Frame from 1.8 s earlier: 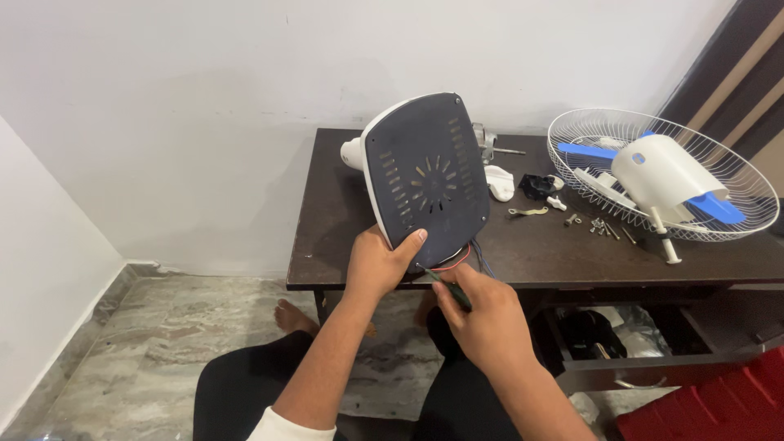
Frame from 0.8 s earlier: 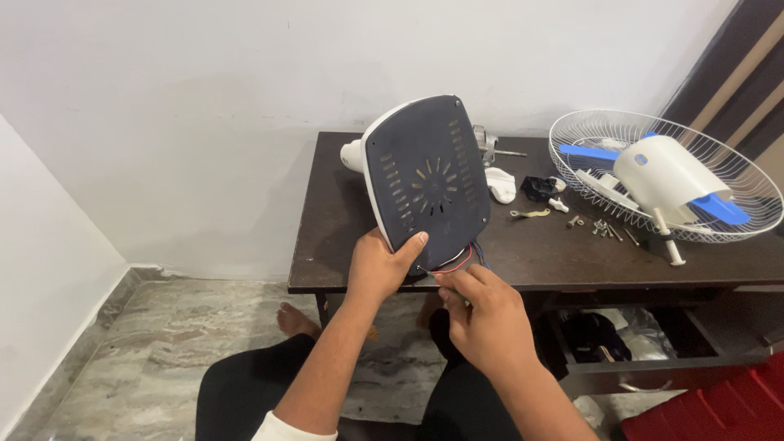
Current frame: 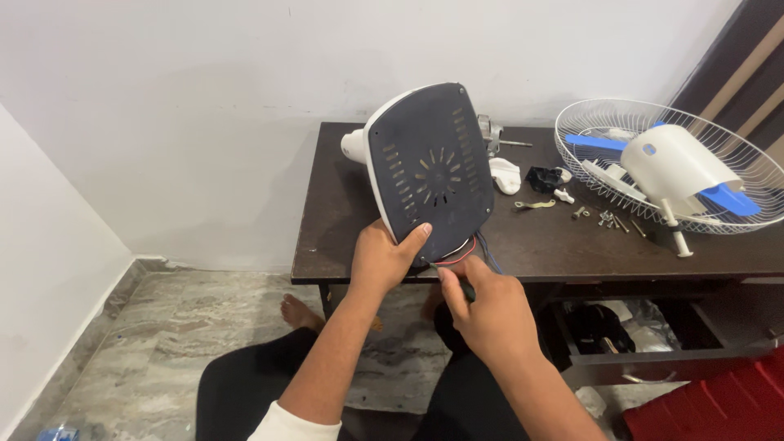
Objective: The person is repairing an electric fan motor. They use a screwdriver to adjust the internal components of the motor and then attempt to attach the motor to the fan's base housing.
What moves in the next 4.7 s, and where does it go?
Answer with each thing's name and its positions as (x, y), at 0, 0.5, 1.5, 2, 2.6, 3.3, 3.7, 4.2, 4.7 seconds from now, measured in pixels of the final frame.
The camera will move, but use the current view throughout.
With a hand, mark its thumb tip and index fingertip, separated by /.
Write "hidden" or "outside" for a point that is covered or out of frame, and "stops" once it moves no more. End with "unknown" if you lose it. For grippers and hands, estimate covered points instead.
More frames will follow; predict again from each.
white fan base with dark vented bottom plate: (429, 174) (425, 174) (425, 173) (411, 170) (407, 167) stops
green-handled screwdriver: (458, 282) (457, 286) (463, 280) (455, 272) (456, 276) (494, 237) (492, 240) stops
right hand: (442, 276)/(450, 275) (441, 277)/(449, 277) (450, 273)/(455, 270) (447, 270)/(452, 264) (441, 278)/(444, 264) (488, 249)/(484, 233) (435, 246)/(446, 241) (416, 257)/(423, 251) (416, 261)/(421, 252)

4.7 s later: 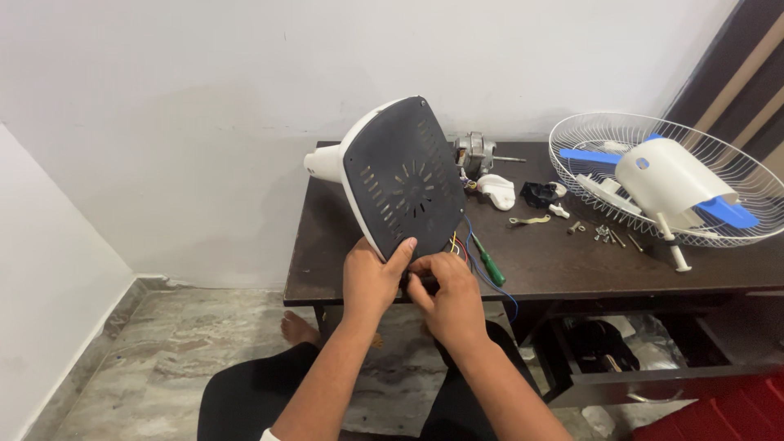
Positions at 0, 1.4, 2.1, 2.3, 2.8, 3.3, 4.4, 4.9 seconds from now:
white fan base with dark vented bottom plate: (401, 183) (394, 187) (391, 189) (394, 192) (393, 190) (392, 189) (392, 196) (411, 200)
left hand: (412, 240)/(398, 240) (411, 242)/(395, 236) (409, 243)/(393, 238) (409, 241)/(394, 235) (410, 243)/(395, 238) (409, 242)/(395, 238) (384, 238)/(372, 222) (395, 198)/(399, 169)
right hand: (411, 280)/(417, 271) (604, 254)/(611, 252) (604, 275)/(603, 257) (600, 271)/(602, 251) (598, 267)/(600, 249) (599, 266)/(598, 244) (577, 289)/(587, 266) (481, 266)/(493, 262)

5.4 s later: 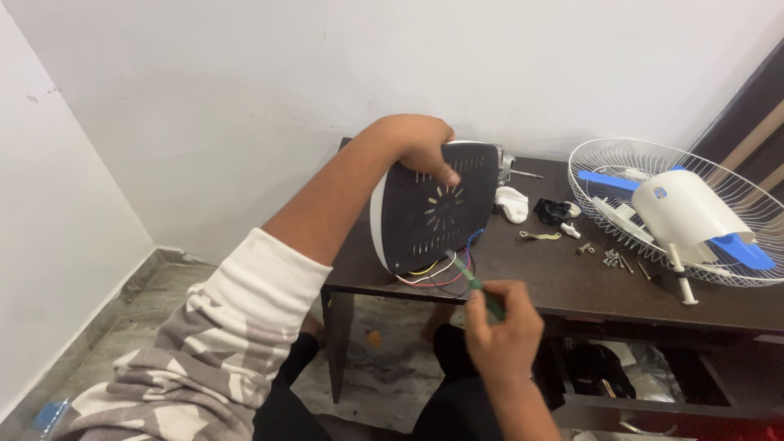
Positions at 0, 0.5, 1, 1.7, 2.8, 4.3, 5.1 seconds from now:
green-handled screwdriver: (477, 285) (433, 307) (436, 300) (423, 299) (431, 296) (444, 290) (487, 264)
left hand: (449, 184)/(444, 152) (470, 184)/(455, 176) (471, 185)/(458, 175) (472, 184)/(459, 174) (469, 184)/(457, 173) (467, 179)/(456, 167) (465, 176)/(455, 164)
right hand: (480, 291)/(489, 284) (422, 302)/(426, 290) (429, 294)/(427, 288) (417, 298)/(423, 286) (422, 295)/(435, 292) (442, 287)/(447, 286) (477, 266)/(486, 251)

